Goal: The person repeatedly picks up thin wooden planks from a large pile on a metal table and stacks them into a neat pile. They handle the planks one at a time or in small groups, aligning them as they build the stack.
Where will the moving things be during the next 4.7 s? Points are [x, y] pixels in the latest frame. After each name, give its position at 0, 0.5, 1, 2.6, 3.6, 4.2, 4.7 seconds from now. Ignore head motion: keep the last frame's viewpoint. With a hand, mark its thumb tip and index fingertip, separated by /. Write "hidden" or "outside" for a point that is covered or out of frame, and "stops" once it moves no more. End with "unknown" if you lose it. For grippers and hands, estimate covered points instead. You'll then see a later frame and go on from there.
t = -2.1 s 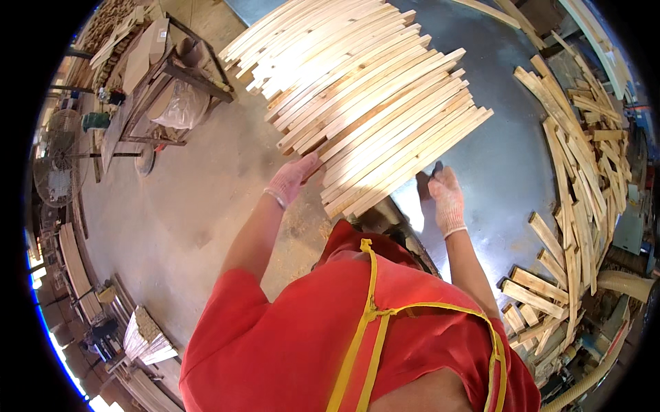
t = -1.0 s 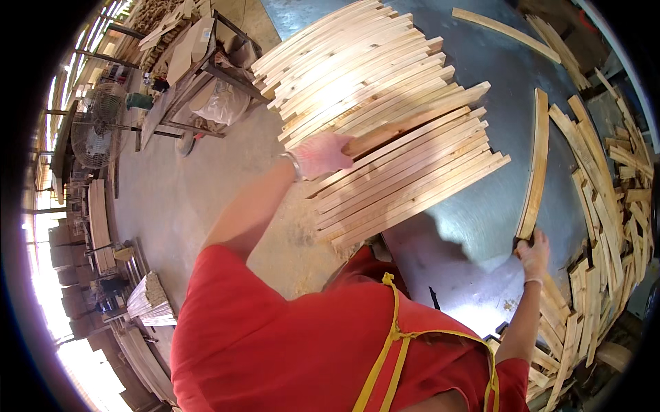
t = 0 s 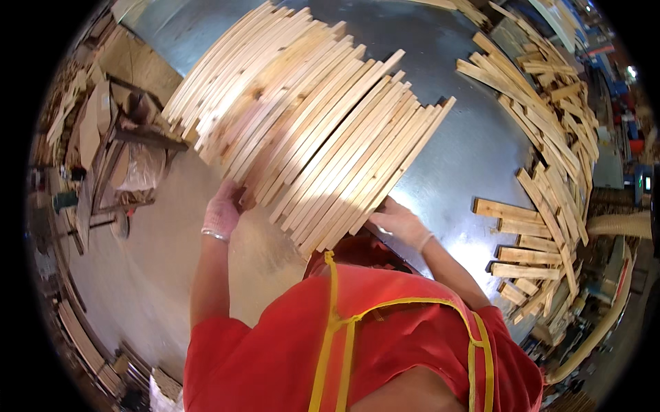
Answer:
wide knotty wooden plank: [273, 88] [273, 88] [247, 75] [254, 50] stops
pale wooden plank: [289, 118] [272, 110] [285, 98] hidden hidden hidden hidden
short wooden plank: [508, 211] [506, 210] [498, 211] [540, 77] hidden hidden hidden
bundle of pale planks: [356, 160] [356, 160] [356, 160] [356, 160] [371, 169] [453, 104] [366, 162]
left hand: [226, 179]/[240, 182] [228, 132]/[240, 139] [221, 159]/[201, 131] [346, 183]/[328, 146] [349, 137]/[324, 130] [411, 83]/[374, 32] [329, 128]/[337, 116]
right hand: [372, 215]/[379, 200] [505, 220]/[506, 201] [505, 214]/[508, 202] [523, 95]/[522, 93] [402, 167]/[415, 157] [490, 139]/[508, 120] [413, 185]/[437, 166]

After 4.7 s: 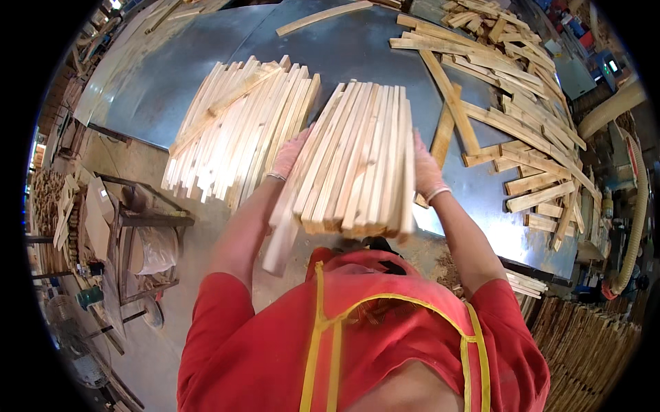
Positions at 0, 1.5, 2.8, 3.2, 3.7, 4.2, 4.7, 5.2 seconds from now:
bundle of pale planks: [356, 160] [290, 132] [198, 108] [195, 108] [189, 113] stops
long wooden plank: hidden [467, 86] [339, 75] [288, 86] [230, 121] [230, 121] [230, 121] hidden
long golden wooden plank: hidden [261, 48] [261, 48] [261, 48] [261, 48] [249, 47] [291, 64] [225, 108]
left hand: [313, 143]/[316, 132] [309, 199]/[310, 180] [212, 135]/[204, 118] [215, 130]/[204, 114] [205, 128]/[202, 115] [197, 86]/[196, 83] [148, 172]/[156, 178] [139, 132]/[144, 137]
right hand: [402, 160]/[415, 137] [304, 166]/[303, 173] [372, 101]/[380, 89] [283, 114]/[290, 121] [244, 56]/[249, 51] [276, 43]/[281, 33] [295, 90]/[305, 88] [236, 118]/[246, 103]

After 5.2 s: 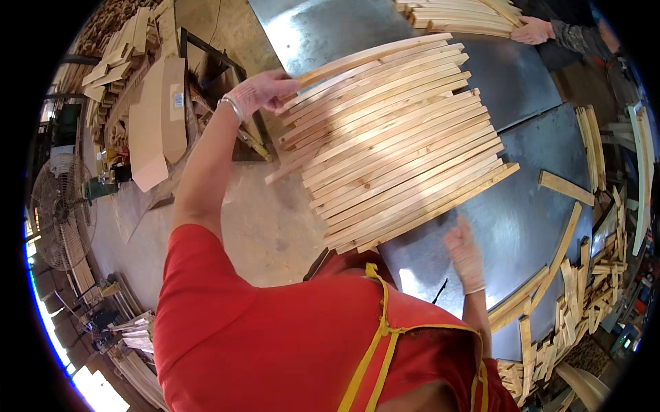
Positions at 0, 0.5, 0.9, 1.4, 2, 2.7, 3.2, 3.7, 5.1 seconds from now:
bundle of pale planks: [397, 165] [397, 165] [397, 165] [397, 165] [397, 165] [397, 165] [397, 165] [406, 135] [407, 137]
yellowish knotty plank: hidden [467, 185] [478, 229] [497, 231] [456, 184] [446, 201] [411, 119] [358, 102] [358, 102]
long pale plank: hidden hidden [366, 98] [373, 90] [347, 119] [350, 113] [394, 110] [351, 94] [351, 94]
left hand: [296, 80]/[297, 83] [294, 139]/[290, 139] [256, 110]/[277, 138] [311, 101]/[310, 95] [355, 211]/[351, 179] [269, 202]/[268, 183] [357, 174]/[351, 131] [358, 168]/[372, 151] [386, 158]/[392, 126]
right hand: [442, 236]/[458, 213] [464, 177]/[461, 172] [459, 227]/[463, 227] [479, 228]/[491, 228] [446, 181]/[459, 174] [415, 204]/[448, 202] [414, 198]/[427, 193] [471, 123]/[476, 118] [463, 101]/[468, 92]

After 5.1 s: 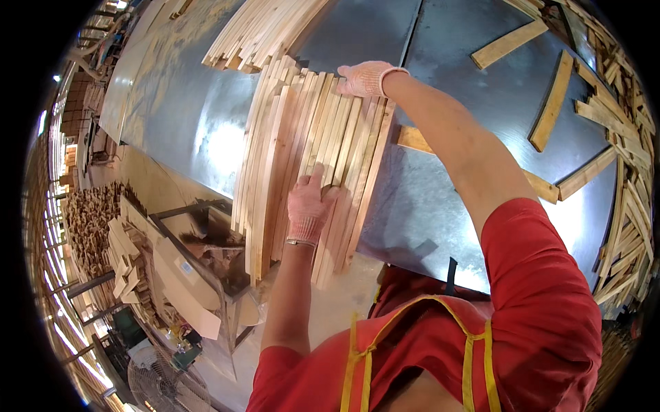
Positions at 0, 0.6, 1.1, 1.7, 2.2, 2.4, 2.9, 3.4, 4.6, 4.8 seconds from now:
bundle of pale planks: [330, 165] [327, 175] [330, 179] stops
long tan plank: [480, 163] [480, 163] [513, 175] [463, 236] [400, 203] [400, 203] hidden hidden hidden hidden
pair of golden planks: hidden [526, 231] [549, 248] [544, 238] [519, 217] [494, 217] [429, 165] [470, 188] hidden hidden
pair of tan planks: hidden hidden [580, 178] [580, 178] [580, 178] [580, 178] [580, 178] [587, 173] [406, 193] [407, 198]
tan wooden plank: hidden hidden [617, 246] [617, 246] [617, 246] [617, 246] [618, 246] [615, 207] [408, 171] [399, 200]
brown wooden plank: hidden hidden hidden hidden hidden [604, 227] [604, 227] [604, 227] [604, 227] [557, 190]
left hand: [338, 191]/[319, 164] [301, 170]/[281, 151] [441, 177]/[443, 136] [418, 259]/[411, 247] [426, 230]/[410, 203] [450, 225]/[443, 203] [375, 201]/[362, 169] [550, 205]/[555, 176] [387, 234]/[376, 206] [456, 208]/[450, 175]
right hand: [341, 90]/[344, 75] [473, 220]/[486, 188] [518, 254]/[535, 229] [542, 249]/[550, 220] [490, 214]/[490, 212] [455, 210]/[441, 197] [602, 252]/[610, 251] [601, 236]/[609, 226] [546, 210]/[561, 191] [563, 211]/[573, 191]

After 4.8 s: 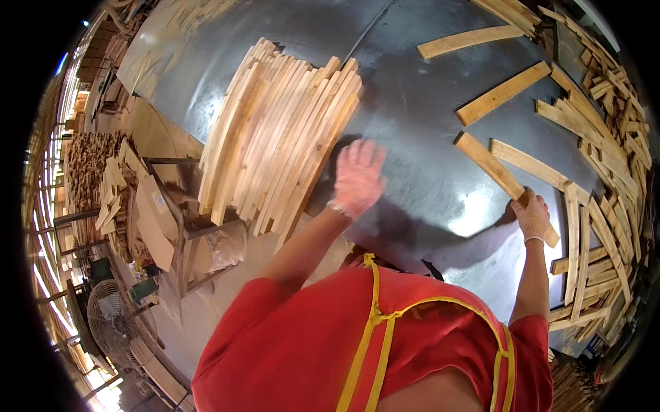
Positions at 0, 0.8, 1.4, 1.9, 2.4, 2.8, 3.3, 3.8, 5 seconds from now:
brown wooden plank: [507, 185] [494, 117] [316, 148] hidden hidden hidden hidden hidden hidden
light wooden plank: [539, 170] [562, 174] [331, 148] [336, 155] [336, 155] hidden hidden hidden hidden
flat tan plank: [503, 94] [503, 94] [503, 94] [468, 165] [428, 155] [380, 169] [354, 171] [354, 171] hidden
golden knotty plank: hidden hidden [537, 108] [537, 108] [509, 94] [497, 102] hidden hidden hidden
tan wooden plank: hidden hidden hidden [537, 160] [537, 160] [537, 160] [537, 160] [536, 170] [493, 159]
pale wooden plank: hidden hidden hidden hidden hidden hidden [315, 161] [293, 170] hidden
left hand: [378, 176]/[372, 145] [459, 170]/[460, 151] [323, 228]/[312, 197] [413, 213]/[409, 176] [418, 196]/[421, 168] [366, 202]/[369, 176] [281, 241]/[276, 240] [263, 238]/[271, 231] [396, 224]/[397, 187]
right hand: [511, 206]/[526, 189] [534, 179]/[537, 182] [322, 185]/[334, 177] [457, 196]/[472, 172] [485, 117]/[504, 111] [481, 116]/[500, 110] [340, 229]/[344, 200] [531, 184]/[527, 159] [467, 186]/[462, 191]

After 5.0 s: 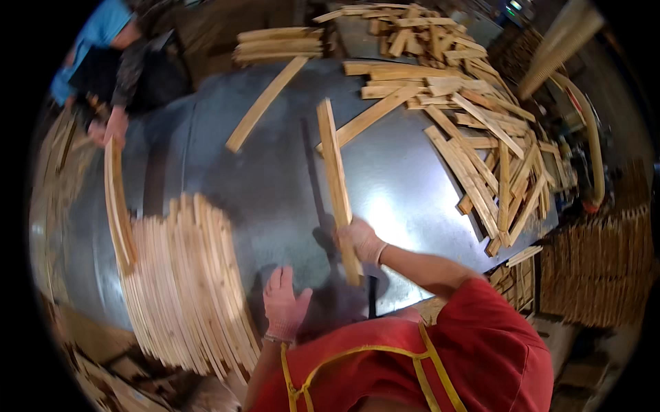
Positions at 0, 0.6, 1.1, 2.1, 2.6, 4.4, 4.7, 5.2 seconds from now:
golden wooden plank: [369, 116] [375, 110] [263, 98] [239, 287] [239, 287] hidden hidden hidden
long light plank: [459, 180] [445, 175] [431, 194] [270, 251] hidden hidden hidden hidden
pair of wooden planks: hidden hidden hidden [401, 206] [405, 205] [256, 282] [283, 284] [283, 284]
flat wooden plank: hidden hidden hidden hidden [521, 162] [492, 166] [506, 203] [437, 230]
brown wooden plank: hidden hidden hidden hidden [475, 191] [475, 191] [475, 191] [464, 201]
left hand: [308, 294]/[286, 268] [338, 154]/[329, 131] [245, 154]/[233, 134] [311, 338]/[288, 320] [326, 295]/[304, 270] [265, 327]/[236, 310] [333, 286]/[311, 265] [375, 271]/[365, 251]
right hand: [336, 226]/[336, 232] [467, 171]/[476, 164] [452, 185]/[454, 179] [269, 290]/[277, 267] [417, 221]/[428, 212] [463, 203]/[474, 197] [437, 241]/[441, 225] [457, 240]/[467, 218]

